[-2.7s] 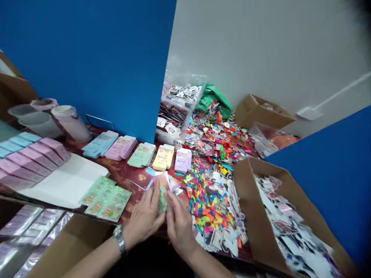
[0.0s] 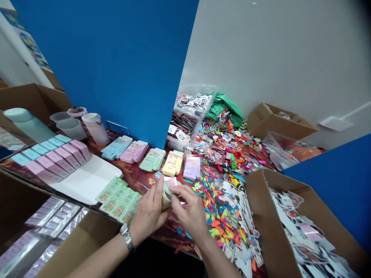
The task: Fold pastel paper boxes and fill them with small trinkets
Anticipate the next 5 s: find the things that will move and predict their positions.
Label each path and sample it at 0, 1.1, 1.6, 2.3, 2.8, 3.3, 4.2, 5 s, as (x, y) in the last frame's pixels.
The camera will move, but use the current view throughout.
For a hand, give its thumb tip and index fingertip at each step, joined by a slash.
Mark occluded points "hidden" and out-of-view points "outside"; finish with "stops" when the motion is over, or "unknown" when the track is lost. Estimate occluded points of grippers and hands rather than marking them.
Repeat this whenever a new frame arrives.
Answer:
green paper box: (166, 196) (161, 202) (168, 204) (168, 204) (169, 207) (172, 209) (172, 208) (184, 209)
red card with gold emblem: hidden (189, 210) (191, 213) (200, 188) (174, 201) (177, 203) (175, 203) hidden
small pale trinket: hidden hidden hidden hidden hidden hidden (222, 189) (191, 204)
left hand: (165, 204)/(162, 177) (169, 209)/(164, 187) (171, 216)/(168, 187) (173, 212)/(167, 194) (174, 215)/(169, 195) (178, 216)/(172, 197) (176, 215)/(170, 195) (183, 216)/(184, 195)
right hand: (173, 194)/(167, 190) (187, 215)/(190, 201) (195, 207)/(195, 205) (212, 194)/(214, 184) (200, 207)/(195, 198) (217, 204)/(219, 200) (220, 189)/(218, 189) (193, 208)/(189, 205)

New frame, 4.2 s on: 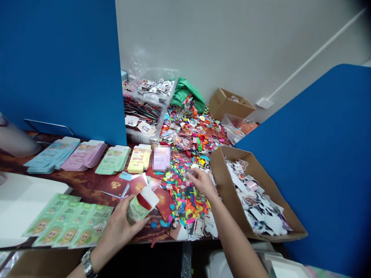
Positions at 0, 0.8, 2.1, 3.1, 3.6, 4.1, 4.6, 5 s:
green paper box: (140, 208) (154, 204) (149, 196) (136, 205) (133, 206) (139, 209) stops
red card with gold emblem: (144, 202) hidden (154, 191) hidden hidden hidden hidden hidden
small pale trinket: (190, 173) (160, 197) hidden hidden hidden hidden hidden hidden
red trinket: hidden hidden (184, 151) (147, 198) (141, 199) hidden hidden hidden
left hand: (145, 214)/(137, 195) (154, 211)/(152, 190) (153, 202)/(146, 184) (142, 210)/(134, 189) (140, 209)/(132, 188) (144, 218)/(139, 190) (142, 215)/(137, 191) (141, 213)/(133, 187)
right hand: (188, 174)/(187, 174) (162, 201)/(158, 199) (187, 149)/(186, 152) (162, 182)/(159, 172) (151, 200)/(145, 196) (138, 226)/(139, 214) (149, 204)/(140, 194) (148, 202)/(140, 200)

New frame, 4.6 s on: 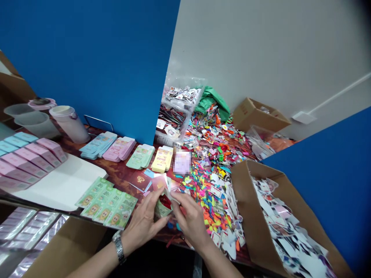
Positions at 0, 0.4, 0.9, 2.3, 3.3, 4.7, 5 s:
green paper box: (163, 207) (163, 205) (158, 204) (134, 212) stops
green paper box: hidden hidden hidden (143, 179) (161, 197) stops
red card with gold emblem: hidden hidden hidden hidden hidden (182, 202) (188, 182)
left hand: (164, 213)/(163, 189) (164, 211)/(160, 184) (158, 211)/(158, 184) (153, 184)/(140, 163) (160, 203)/(157, 178) (162, 210)/(154, 184) (163, 208)/(156, 188)
right hand: (174, 203)/(168, 192) (173, 201)/(166, 198) (166, 209)/(162, 195) (150, 179)/(144, 167) (168, 195)/(161, 191) (185, 190)/(181, 187) (201, 182)/(206, 171)

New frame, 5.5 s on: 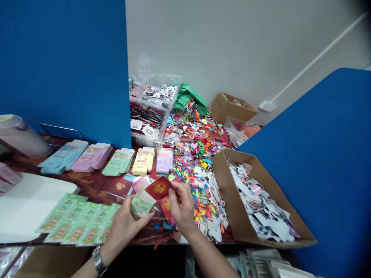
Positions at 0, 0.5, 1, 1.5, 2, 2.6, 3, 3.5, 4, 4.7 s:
green paper box: (142, 205) (150, 207) (149, 206) (153, 205) (158, 200) (152, 200) (151, 199) (149, 193) (149, 189) (151, 194)
red card with gold emblem: (160, 188) (160, 192) (153, 200) (157, 201) hidden hidden hidden hidden hidden hidden
small yellow-green trinket: hidden hidden hidden (190, 180) (162, 194) hidden hidden hidden hidden hidden
small purple trinket: hidden hidden hidden hidden hidden hidden hidden (190, 152) (154, 179) hidden
left hand: (151, 210)/(140, 199) (157, 212)/(148, 196) (155, 212)/(145, 195) (156, 213)/(150, 194) (157, 208)/(154, 189) (153, 207)/(148, 186) (151, 208)/(147, 186) (151, 199)/(146, 180) (152, 194)/(146, 175) (151, 201)/(146, 181)
right hand: (173, 191)/(171, 183) (173, 195)/(170, 190) (201, 184)/(201, 180) (189, 179)/(189, 179) (169, 197)/(167, 201) (174, 173)/(171, 168) (185, 157)/(190, 151) (186, 152)/(187, 153) (158, 180)/(152, 177) (194, 156)/(194, 155)

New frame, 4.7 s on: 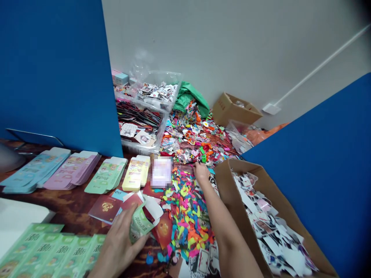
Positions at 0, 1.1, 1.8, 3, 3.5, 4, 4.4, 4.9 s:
green paper box: (74, 260) (74, 260) (74, 260) (74, 260) (74, 260) (71, 268) (83, 258) (34, 251)
green paper box: (95, 253) (95, 253) (95, 253) (95, 253) (95, 253) (91, 258) (99, 249) (57, 238)
green paper box: (142, 222) (131, 245) (126, 246) outside (100, 270) (90, 266) (99, 252) (56, 235)
green paper box: (19, 250) (19, 250) (19, 250) (19, 250) (18, 266) outside outside outside
green paper box: (35, 257) (35, 257) (35, 257) (35, 257) (44, 241) (46, 275) (58, 269) outside
green paper box: (54, 259) (54, 259) (54, 259) (54, 259) (54, 259) (62, 269) (73, 262) (17, 261)
left hand: (143, 229)/(137, 204) (135, 251)/(132, 221) (128, 252)/(118, 223) (95, 274)/(94, 247) (39, 257)/(18, 236) outside outside/(48, 267) outside
right hand: (195, 166)/(194, 165) (147, 236)/(136, 228) (139, 257)/(120, 250) (107, 263)/(95, 257) (109, 269)/(111, 239) (92, 277)/(104, 236) outside/(77, 263) (46, 275)/(23, 254)

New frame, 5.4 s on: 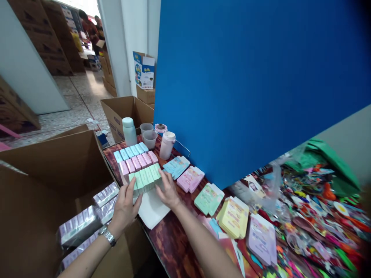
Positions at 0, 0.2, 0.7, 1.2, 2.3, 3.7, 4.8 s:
yellow paper box: hidden hidden (239, 217) (234, 219) outside outside outside
right hand: (157, 186)/(159, 167) (157, 184)/(158, 165) (183, 199)/(183, 181) (231, 223)/(235, 199) outside outside outside

